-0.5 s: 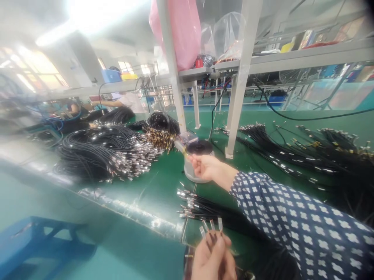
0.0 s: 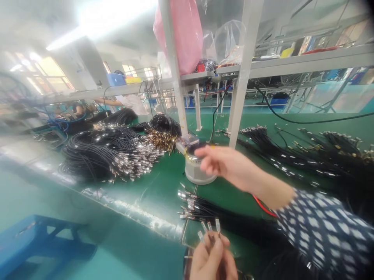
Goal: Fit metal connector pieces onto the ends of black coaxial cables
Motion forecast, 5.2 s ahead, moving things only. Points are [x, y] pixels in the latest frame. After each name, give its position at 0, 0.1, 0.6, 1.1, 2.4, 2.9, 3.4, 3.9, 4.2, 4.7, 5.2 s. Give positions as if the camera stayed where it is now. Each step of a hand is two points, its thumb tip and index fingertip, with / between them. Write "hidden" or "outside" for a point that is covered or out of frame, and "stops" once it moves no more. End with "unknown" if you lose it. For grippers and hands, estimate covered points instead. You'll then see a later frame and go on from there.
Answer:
bunch of black cables with metal connectors: [210, 236] [206, 234] [226, 243] [228, 257] [225, 260] [225, 264] [225, 265] [224, 260] [222, 257] [224, 257] [224, 254]
piece of yellow tape: hidden [218, 183] [264, 255] [269, 272] [239, 255] [237, 256] [235, 252] [234, 247] [233, 244] stops
piece of yellow tape: hidden hidden hidden hidden [264, 225] [261, 228] [259, 229] [260, 233] [260, 230] [261, 226] [259, 222]
left hand: [218, 234]/[226, 242] [216, 235]/[224, 242] [238, 245]/[242, 246] [260, 269]/[246, 256] [238, 254]/[240, 273] [239, 258]/[230, 243] [239, 257]/[230, 242] [235, 247]/[232, 250] [232, 243]/[227, 240] [232, 244]/[233, 260] [234, 245]/[237, 264]
right hand: [204, 147]/[196, 154] [216, 170]/[205, 191] [257, 231]/outside [247, 243]/outside [241, 251]/[245, 234] [238, 251]/[245, 238] [236, 249]/[244, 242] [234, 248]/[246, 242] [236, 247]/[244, 239] [235, 241]/[245, 233] [235, 242]/[248, 235]

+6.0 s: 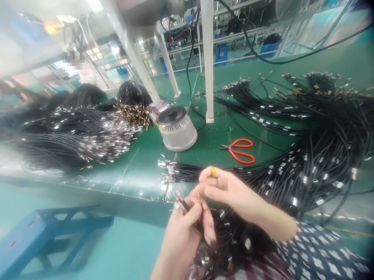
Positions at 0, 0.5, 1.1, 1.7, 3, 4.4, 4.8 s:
bunch of black cables with metal connectors: [191, 207] [195, 208] [184, 211] [200, 220] [194, 212] stops
piece of yellow tape: [214, 172] [218, 172] hidden hidden [203, 202] stops
left hand: [205, 200]/[207, 212] [213, 199]/[219, 218] [201, 202]/[202, 208] [219, 212]/[223, 222] [207, 204]/[199, 186] [210, 207]/[206, 189] [208, 205]/[203, 187]
right hand: [201, 191]/[204, 183] [199, 202]/[203, 191] [216, 177]/[211, 198] [207, 189]/[231, 245] [203, 200]/[213, 187] [205, 199]/[216, 190] [205, 202]/[216, 193]

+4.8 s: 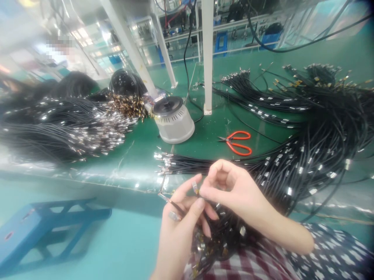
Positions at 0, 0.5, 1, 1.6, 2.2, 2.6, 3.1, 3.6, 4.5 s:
left hand: [205, 196]/[200, 178] [206, 198]/[201, 178] [197, 187]/[204, 181] [203, 195]/[202, 208] [203, 195]/[204, 210] [203, 196]/[199, 207] [204, 196]/[198, 207] [205, 199]/[197, 208] [206, 198]/[200, 208]
right hand: [201, 192]/[213, 183] [199, 190]/[211, 182] [199, 190]/[212, 184] [197, 193]/[212, 182] [197, 189]/[212, 183] [203, 191]/[215, 190] [205, 191]/[215, 192] [198, 193]/[212, 185] [200, 193]/[213, 188]

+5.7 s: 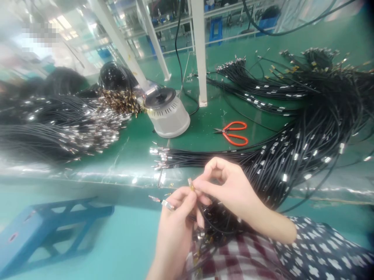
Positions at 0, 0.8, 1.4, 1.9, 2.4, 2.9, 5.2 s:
bunch of black cables with metal connectors: [186, 199] [187, 197] [188, 197] [166, 198] [185, 184] [194, 182] [180, 190]
left hand: [198, 190]/[200, 200] [200, 189]/[201, 196] [203, 190]/[205, 204] [190, 186]/[195, 189] [199, 192]/[199, 191] [202, 193]/[206, 188] [190, 195]/[198, 197]
right hand: [194, 183]/[208, 180] [194, 183]/[213, 177] [193, 183]/[199, 174] unknown

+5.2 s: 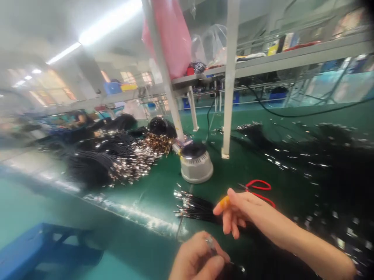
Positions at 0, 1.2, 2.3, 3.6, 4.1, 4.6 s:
bunch of black cables with metal connectors: [213, 248] [221, 255] [227, 267] [227, 272] [222, 262] [225, 262]
piece of yellow tape: [224, 201] hidden [242, 255] [238, 255] [234, 252] [236, 252]
piece of yellow tape: hidden [258, 224] [254, 212] [250, 215] [253, 221] [257, 218]
left hand: [225, 258]/[230, 265] [246, 254]/[239, 263] [241, 263]/[236, 235] [244, 269]/[235, 239] [230, 248]/[235, 244] [242, 261]/[233, 266]
right hand: [225, 190]/[215, 218] [246, 246]/[239, 226] [241, 250]/[244, 231] [241, 252]/[244, 237] [241, 251]/[243, 240] [242, 253]/[247, 236]

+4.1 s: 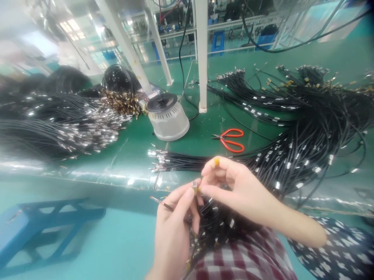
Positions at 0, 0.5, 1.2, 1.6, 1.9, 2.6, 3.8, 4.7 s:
bunch of black cables with metal connectors: [185, 201] [188, 200] [190, 198] [188, 197] [190, 197] [190, 196] [190, 192] [198, 194]
piece of yellow tape: [217, 162] [221, 159] [220, 159] [213, 157] [210, 158] [208, 161] [213, 170] hidden
left hand: [194, 188]/[200, 184] [204, 195]/[197, 200] [204, 193]/[199, 196] [202, 192]/[200, 201] [202, 191]/[204, 208] [203, 191]/[205, 202] [198, 194]/[202, 197] [209, 197]/[211, 207]
right hand: [203, 188]/[205, 180] [204, 190]/[210, 175] [200, 189]/[215, 176] [196, 190]/[205, 170] [199, 192]/[203, 173] [199, 182]/[199, 173] [212, 161]/[207, 191] [200, 194]/[225, 226]

